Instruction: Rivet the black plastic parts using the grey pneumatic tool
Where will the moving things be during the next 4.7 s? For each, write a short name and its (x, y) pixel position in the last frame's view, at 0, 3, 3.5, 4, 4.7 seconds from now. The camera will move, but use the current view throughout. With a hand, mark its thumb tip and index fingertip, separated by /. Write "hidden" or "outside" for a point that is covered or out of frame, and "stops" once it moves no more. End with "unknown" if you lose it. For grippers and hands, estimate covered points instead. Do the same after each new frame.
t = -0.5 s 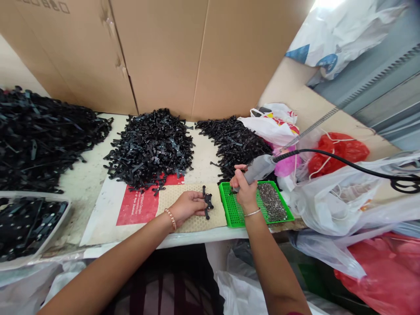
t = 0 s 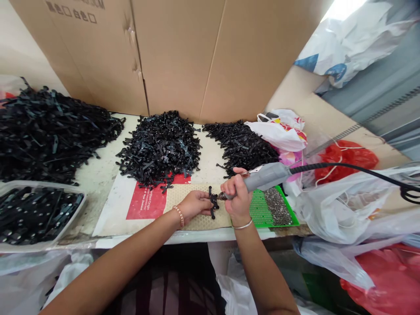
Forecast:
grey pneumatic tool: (257, 179) hidden hidden (248, 222) (237, 214)
left hand: (219, 207)/(216, 201) (46, 216)/(53, 207) (47, 225)/(68, 221) (53, 223)/(63, 207) (56, 228)/(62, 215)

